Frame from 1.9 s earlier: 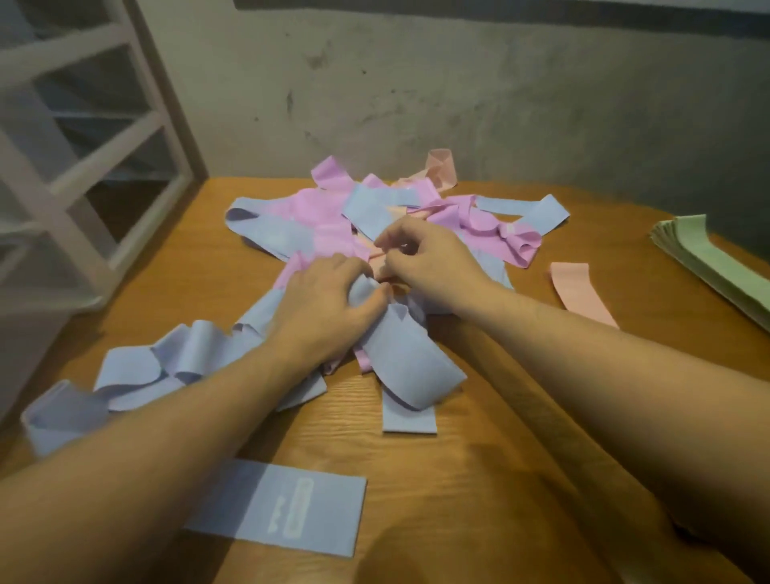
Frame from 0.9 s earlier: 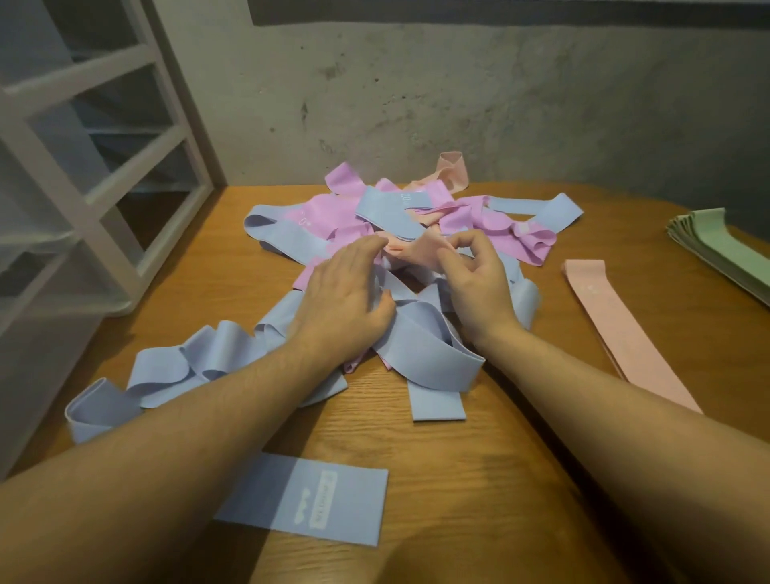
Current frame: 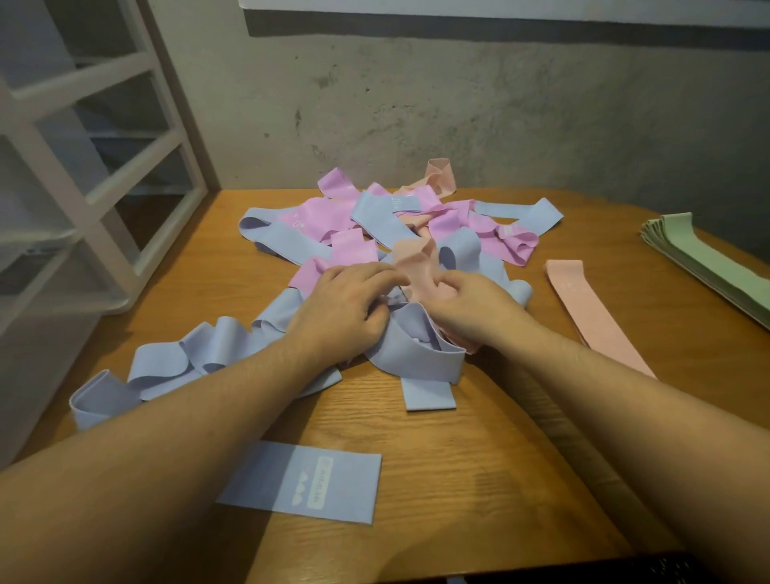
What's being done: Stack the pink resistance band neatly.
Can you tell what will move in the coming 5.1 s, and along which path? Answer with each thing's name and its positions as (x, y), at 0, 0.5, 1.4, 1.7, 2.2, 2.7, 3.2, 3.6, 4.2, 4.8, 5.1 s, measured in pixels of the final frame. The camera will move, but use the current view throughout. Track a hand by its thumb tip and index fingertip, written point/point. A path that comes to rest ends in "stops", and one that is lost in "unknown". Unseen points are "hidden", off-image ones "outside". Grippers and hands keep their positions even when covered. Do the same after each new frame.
pink resistance band: (420, 270) (454, 316) (528, 412) (586, 473) (605, 492) (623, 504) (725, 557) (715, 553) (627, 392) (574, 366) (554, 342)
left hand: (380, 301)/(403, 283) (406, 302)/(407, 259) (513, 339)/(516, 353) (586, 417)/(549, 390) (581, 387)/(578, 420) (600, 372)/(629, 399) outside/(726, 422) outside (609, 301)/(629, 283) (548, 255)/(578, 245) (501, 240)/(525, 213)
right hand: (416, 288)/(426, 294) (451, 303)/(462, 321) (534, 356)/(526, 367) (590, 406)/(540, 412) (656, 422)/(639, 404) (684, 434)/(683, 414) (721, 407)/(710, 393) (729, 410)/(736, 388) (653, 417)/(664, 387) (596, 444)/(591, 452) (587, 447)/(579, 447)

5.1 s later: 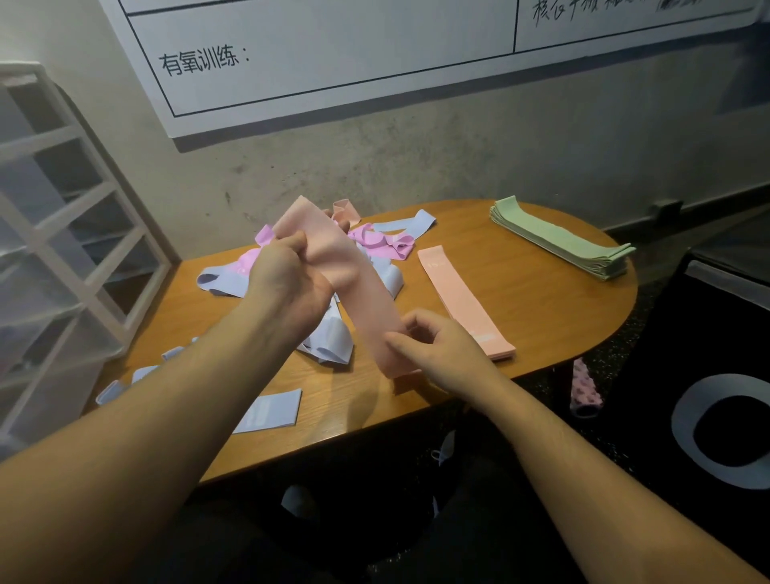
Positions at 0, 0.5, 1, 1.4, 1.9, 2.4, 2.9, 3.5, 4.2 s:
pink resistance band: (355, 284) (397, 286) (447, 275) (457, 285) (459, 299) (462, 312) (464, 314) (466, 313) (461, 329)
left hand: (309, 239)/(327, 224) (343, 233)/(346, 222) (400, 223)/(397, 222) (419, 239)/(414, 227) (422, 252)/(419, 233) (418, 251)/(415, 240) (425, 261)/(418, 239) (430, 257)/(425, 238) (349, 294)/(353, 285)
right hand: (385, 335)/(387, 338) (435, 313)/(429, 315) (480, 318)/(474, 296) (477, 322)/(470, 315) (477, 333)/(472, 329) (491, 279)/(486, 274) (455, 248)/(449, 232) (453, 245)/(443, 234) (380, 267)/(368, 263)

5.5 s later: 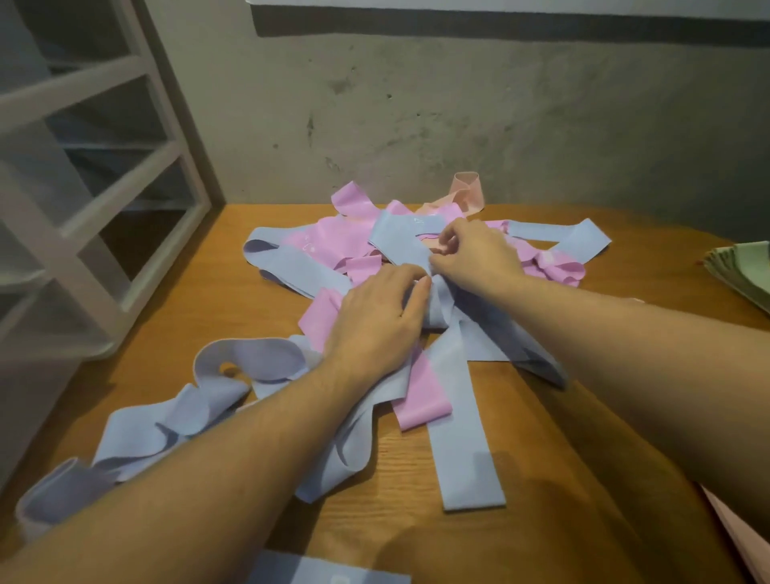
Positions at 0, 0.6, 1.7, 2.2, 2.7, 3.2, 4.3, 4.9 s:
pink resistance band: (433, 243) (432, 241) (511, 298) (524, 346) (575, 406) (686, 530) outside outside
left hand: (422, 278)/(426, 285) (425, 278)/(423, 288) (469, 327)/(444, 308) (463, 326)/(437, 339) (418, 334)/(378, 350) (488, 368)/(462, 373) (613, 506)/(598, 486) unknown
right hand: (431, 254)/(441, 241) (425, 234)/(439, 249) (570, 293)/(569, 306) (542, 351)/(550, 364) (650, 358)/(658, 367) outside outside outside

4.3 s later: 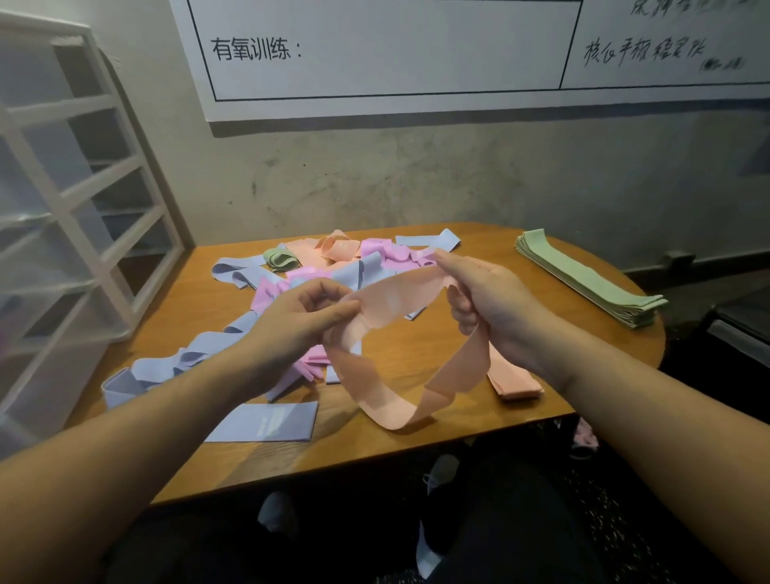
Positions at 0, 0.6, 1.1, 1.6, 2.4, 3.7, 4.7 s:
pink resistance band: (409, 343) (392, 340) (384, 364) (383, 363) (373, 332) (341, 372) (473, 311)
left hand: (359, 302)/(360, 301) (326, 250)/(337, 228) (386, 203)/(400, 231) (401, 209)/(394, 230) (352, 260)/(380, 255) (245, 309)/(257, 282) (442, 244)/(433, 239)
right hand: (433, 248)/(427, 268) (408, 311)/(405, 323) (378, 285)/(377, 279) (375, 247)/(390, 241) (381, 370)/(420, 329) (440, 421)/(422, 422) (531, 373)/(523, 340)

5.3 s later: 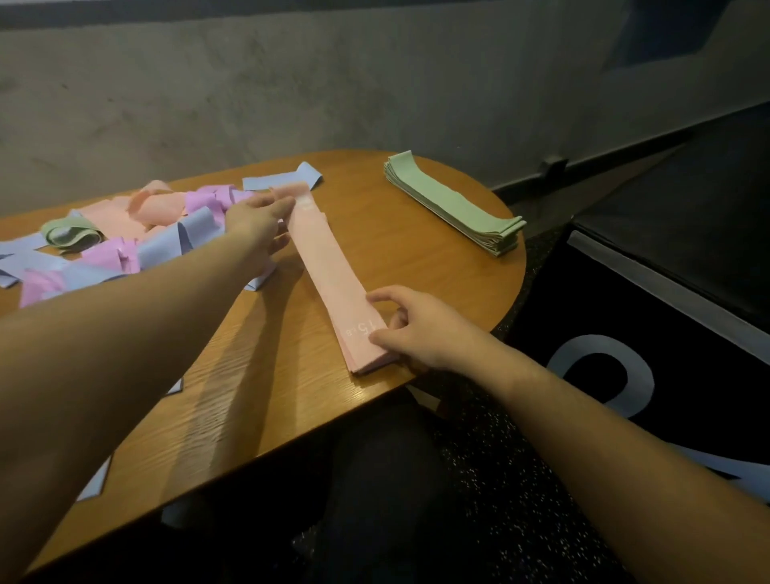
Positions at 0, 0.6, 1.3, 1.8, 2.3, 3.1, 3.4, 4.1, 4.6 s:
pink resistance band: (333, 279) (341, 289) (357, 291) stops
pink resistance band: (156, 205) (156, 205) (156, 205) (156, 205) (156, 205) (149, 206) (117, 209) (138, 265) (182, 293)
left hand: (291, 198)/(284, 197) (311, 207)/(306, 202) (255, 224)/(269, 223) (124, 297)/(141, 292) (72, 257)/(109, 271) (93, 261)/(112, 260) (101, 262)/(87, 227) (140, 301)/(137, 266) (154, 324)/(176, 276)
right hand: (369, 335)/(365, 289) (361, 341)/(358, 319) (303, 281)/(310, 285) (190, 280)/(191, 272) (149, 247)/(138, 232) (137, 222)/(153, 218) (111, 224)/(137, 232) (153, 280)/(181, 293) (193, 279)/(183, 286)

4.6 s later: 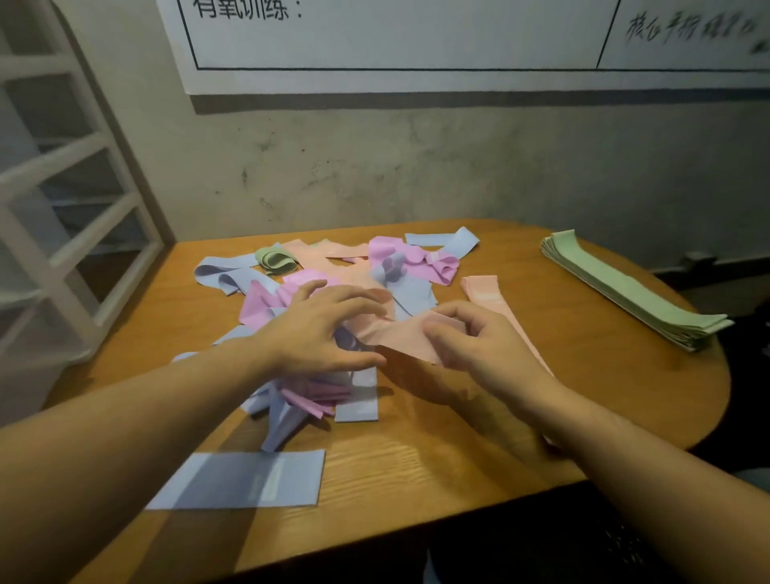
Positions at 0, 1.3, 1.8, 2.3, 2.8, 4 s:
pink resistance band: (403, 331) (426, 398) (389, 397) (443, 382) (431, 391) (497, 347)
left hand: (386, 355)/(386, 314) (386, 321)/(379, 325) (326, 335)/(310, 334) (374, 262)/(434, 257) (420, 269)/(461, 269) (472, 259)/(477, 264)
right hand: (426, 321)/(418, 325) (476, 350)/(510, 390) (489, 362)/(487, 369) (449, 256)/(437, 252) (464, 226)/(456, 224) (542, 395)/(528, 395)

